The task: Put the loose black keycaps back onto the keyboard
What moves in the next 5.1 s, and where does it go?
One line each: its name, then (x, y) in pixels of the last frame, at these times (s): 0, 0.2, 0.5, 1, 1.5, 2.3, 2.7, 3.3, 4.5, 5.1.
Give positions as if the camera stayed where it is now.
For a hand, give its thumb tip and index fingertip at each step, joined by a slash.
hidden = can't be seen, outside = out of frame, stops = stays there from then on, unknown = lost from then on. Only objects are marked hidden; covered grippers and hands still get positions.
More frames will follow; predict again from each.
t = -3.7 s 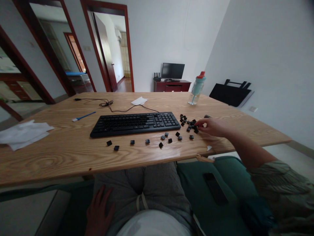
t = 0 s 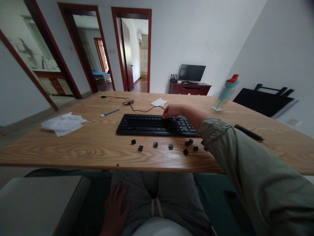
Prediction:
left hand: (125, 200)/(127, 188) (125, 200)/(127, 188) (125, 200)/(127, 188) (126, 200)/(127, 188) (126, 200)/(127, 188) (125, 200)/(127, 188) (126, 200)/(128, 188) (125, 200)/(127, 188) (99, 160)/(107, 155) (141, 115)/(140, 113)
right hand: (164, 119)/(163, 118) (164, 119)/(164, 118) (164, 119)/(163, 118) (164, 119)/(165, 118) (165, 121)/(164, 120) (164, 121)/(163, 120) (168, 123)/(163, 122) (167, 122)/(162, 121) (174, 133)/(173, 131) (259, 175)/(245, 166)

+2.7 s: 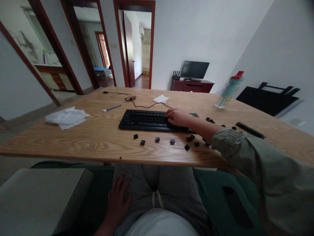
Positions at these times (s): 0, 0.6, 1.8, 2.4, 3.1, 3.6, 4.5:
long black prying tool: (250, 130) (250, 130) (250, 130) (250, 130) (236, 102) (177, 101) (176, 106)
left hand: (127, 192)/(128, 181) (126, 192)/(128, 181) (102, 153)/(109, 149) (142, 111)/(142, 110) (145, 109)/(145, 107) (167, 112)/(165, 111) (163, 115)/(163, 117)
right hand: (169, 120)/(164, 119) (168, 119)/(163, 117) (175, 128)/(174, 127) (257, 171)/(244, 163) (227, 104)/(227, 106) (169, 103)/(170, 104) (169, 108)/(170, 107)

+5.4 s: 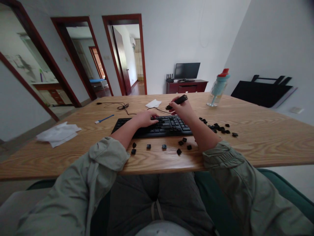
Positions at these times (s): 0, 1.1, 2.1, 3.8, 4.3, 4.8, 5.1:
long black prying tool: (178, 102) (180, 100) (198, 96) hidden (191, 115) stops
black keycap: hidden hidden (146, 117) (137, 113) (137, 110) (144, 116) (147, 117)
left hand: (158, 121)/(158, 118) (159, 122)/(161, 121) (147, 118)/(152, 118) (139, 114)/(140, 114) (142, 113)/(138, 111) (144, 118)/(143, 117) (144, 117)/(148, 118)
right hand: (169, 104)/(172, 102) (172, 101)/(174, 101) (183, 100)/(186, 99) unknown

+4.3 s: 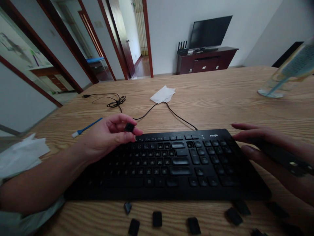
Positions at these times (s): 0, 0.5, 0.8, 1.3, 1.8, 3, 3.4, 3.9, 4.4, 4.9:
long black prying tool: (280, 155) (278, 156) (278, 157) (275, 157) (278, 160) (279, 163) (281, 163) outside outside outside
black keycap: (130, 128) (145, 134) (152, 136) (159, 142) hidden hidden hidden hidden hidden hidden
left hand: (139, 138)/(134, 126) (146, 138)/(144, 133) (147, 137)/(154, 136) (160, 149)/(159, 143) (157, 150)/(160, 143) (159, 148)/(161, 150) (161, 149)/(158, 151) (158, 146)/(163, 140) (146, 152)/(163, 142) (119, 135)/(131, 125)
right hand: (243, 150)/(233, 136) (242, 151)/(234, 137) (243, 150)/(233, 139) (243, 151)/(232, 140) (244, 153)/(231, 140) (243, 155)/(231, 141) (241, 152)/(230, 141) (256, 141)/(251, 132) (313, 118)/(313, 99) outside

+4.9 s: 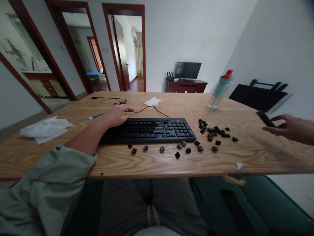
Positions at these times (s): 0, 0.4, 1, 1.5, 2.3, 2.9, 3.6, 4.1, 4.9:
long black prying tool: (266, 120) (244, 127) (251, 128) stops
black keycap: hidden hidden hidden hidden (202, 121) (165, 112) (162, 116) (160, 120) (203, 126)
left hand: (127, 114)/(134, 110) (139, 125)/(148, 118) outside (121, 112)/(124, 111) (119, 117)/(119, 116) (165, 119)/(168, 110) (161, 120)/(163, 117) (162, 123)/(163, 122) (195, 128)/(196, 130)
right hand: (261, 127)/(274, 123) (244, 126)/(252, 130) (207, 136)/(203, 135) (214, 138)/(211, 139) (203, 121)/(203, 123) (166, 111)/(165, 109) (167, 113)/(166, 109) (205, 109)/(204, 110) (210, 127)/(216, 128)

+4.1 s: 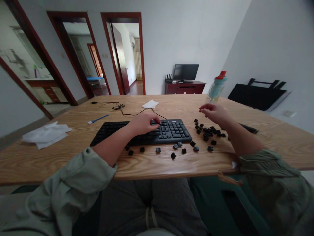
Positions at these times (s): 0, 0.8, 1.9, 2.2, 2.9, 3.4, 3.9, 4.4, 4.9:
black keycap: (156, 122) (198, 126) hidden hidden hidden hidden hidden hidden hidden
black keycap: hidden (208, 127) (170, 114) (172, 120) (198, 131) hidden hidden hidden hidden
black keycap: hidden hidden hidden hidden hidden (223, 130) (212, 120) (163, 120) (170, 131)
left hand: (157, 125)/(159, 124) (190, 128)/(192, 130) (171, 118)/(170, 113) (169, 123)/(175, 118) (140, 117)/(142, 114) (140, 117)/(141, 114) (140, 117)/(143, 115) (160, 128)/(161, 118) (155, 129)/(160, 122)
right hand: (200, 110)/(199, 111) (206, 127)/(212, 128) (172, 112)/(174, 113) (172, 123)/(173, 119) (198, 129)/(196, 127) (225, 131)/(222, 130) (209, 122)/(210, 123) (164, 118)/(165, 117) (171, 135)/(169, 131)

